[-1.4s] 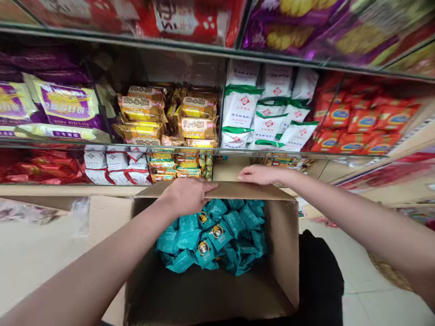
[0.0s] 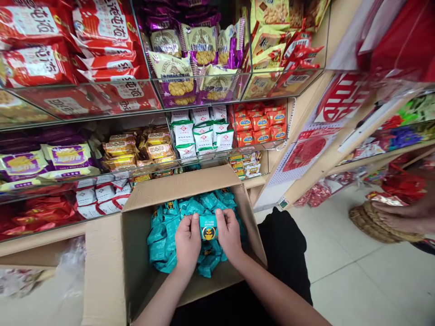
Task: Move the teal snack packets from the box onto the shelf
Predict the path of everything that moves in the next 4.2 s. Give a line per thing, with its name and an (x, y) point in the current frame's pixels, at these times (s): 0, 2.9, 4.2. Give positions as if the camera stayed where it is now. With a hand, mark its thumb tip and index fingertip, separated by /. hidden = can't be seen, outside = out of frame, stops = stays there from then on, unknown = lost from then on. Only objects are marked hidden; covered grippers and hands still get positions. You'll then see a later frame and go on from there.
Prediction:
open cardboard box: (192, 249) (190, 236) (189, 248)
left hand: (198, 216)/(199, 227) (184, 201)/(189, 192) (188, 214)/(186, 217)
right hand: (220, 211)/(220, 220) (191, 172)/(193, 169) (215, 206)/(217, 217)

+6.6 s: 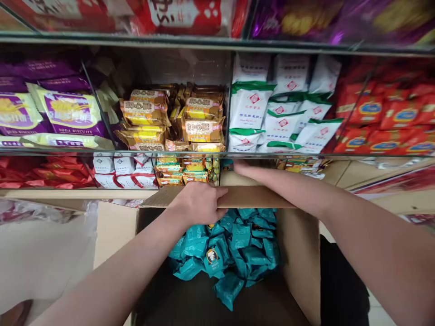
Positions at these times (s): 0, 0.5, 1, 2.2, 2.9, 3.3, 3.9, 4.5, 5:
teal snack packet: hidden hidden hidden (293, 314) outside outside outside (301, 317) (305, 303)
open cardboard box: (224, 267) (224, 261) (219, 266) (226, 292) stops
left hand: (225, 210)/(228, 192) (222, 209)/(227, 190) (223, 206)/(228, 188) (284, 295)/(268, 284) (252, 303)/(246, 298) outside/(284, 299) outside/(283, 320) (271, 282)/(256, 303) (272, 271)/(263, 288)

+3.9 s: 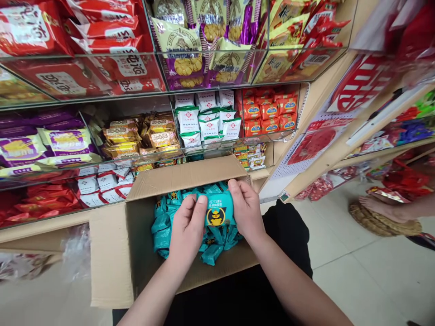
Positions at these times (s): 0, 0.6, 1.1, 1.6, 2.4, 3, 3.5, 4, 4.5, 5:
teal snack packet: (217, 211) (216, 208) (222, 204) (222, 201) (229, 164) hidden hidden (196, 158) stops
open cardboard box: (192, 234) (192, 234) (192, 234) (192, 234) (192, 235) (196, 225) (194, 221) (193, 227) (191, 232) (194, 231)
left hand: (207, 201)/(206, 210) (201, 198)/(199, 214) (203, 195)/(205, 210) (208, 189)/(208, 204) (200, 188)/(202, 179) (194, 190)/(201, 180) (192, 189)/(200, 178) (193, 188)/(200, 179) (197, 190)/(200, 179) (208, 203)/(207, 190)
right hand: (233, 182)/(233, 198) (234, 180)/(234, 198) (241, 178)/(227, 187) (239, 182)/(228, 191) (231, 165)/(233, 160) unknown

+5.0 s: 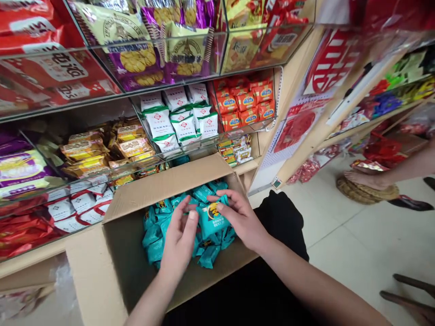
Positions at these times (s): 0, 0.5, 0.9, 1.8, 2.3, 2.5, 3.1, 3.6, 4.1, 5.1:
teal snack packet: (212, 217) (204, 228) (205, 231) (185, 225) (183, 232) (183, 233) (189, 225) (189, 218) (191, 185) (177, 168)
open cardboard box: (179, 241) (179, 241) (179, 241) (179, 241) (179, 241) (179, 241) (179, 241) (179, 241) (179, 241) (186, 233)
left hand: (191, 213)/(190, 198) (172, 216)/(183, 217) (171, 215)/(182, 214) (178, 208)/(185, 216) (173, 214)/(179, 223) (172, 216)/(179, 225) (176, 206)/(180, 221) (177, 204)/(182, 215) (188, 198)/(185, 185) (176, 198)/(184, 186)
right hand: (219, 206)/(217, 196) (218, 199)/(227, 218) (217, 194)/(231, 213) (212, 190)/(216, 209) (213, 193)/(219, 211) (214, 193)/(219, 211) (214, 188)/(215, 206) (215, 188)/(217, 205) (208, 185)/(211, 182) unknown

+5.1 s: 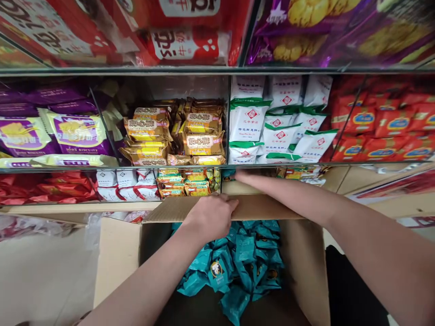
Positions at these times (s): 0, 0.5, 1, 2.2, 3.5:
teal snack packet: (253, 189) (236, 173) stops
teal snack packet: hidden hidden (243, 250) (283, 316) outside
open cardboard box: (228, 272) (227, 273) (227, 284) (236, 315) (236, 315)
left hand: (227, 218)/(239, 203) (226, 216)/(239, 201) (234, 222)/(241, 201) (262, 298)/(251, 293) (280, 321)/(257, 301)

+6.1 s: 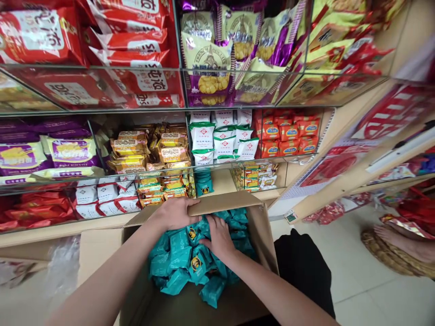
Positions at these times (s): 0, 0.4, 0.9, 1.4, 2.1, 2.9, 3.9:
teal snack packet: (207, 230) (214, 227) (229, 252) (233, 257) (235, 260) (252, 230) (204, 188)
open cardboard box: (197, 270) (199, 268) (202, 278) (202, 278) (202, 278) (202, 278) (201, 254)
left hand: (201, 218)/(201, 200) (202, 218)/(202, 198) (218, 235)/(217, 244) (216, 243)/(216, 249) (214, 243)/(217, 252) (223, 227)/(220, 209) (207, 217)/(210, 201)
right hand: (202, 239)/(205, 216) (216, 236)/(216, 227) (242, 237)/(237, 240) (250, 227)/(244, 243) (259, 229)/(252, 245) (261, 230)/(261, 219) (209, 194)/(208, 188)

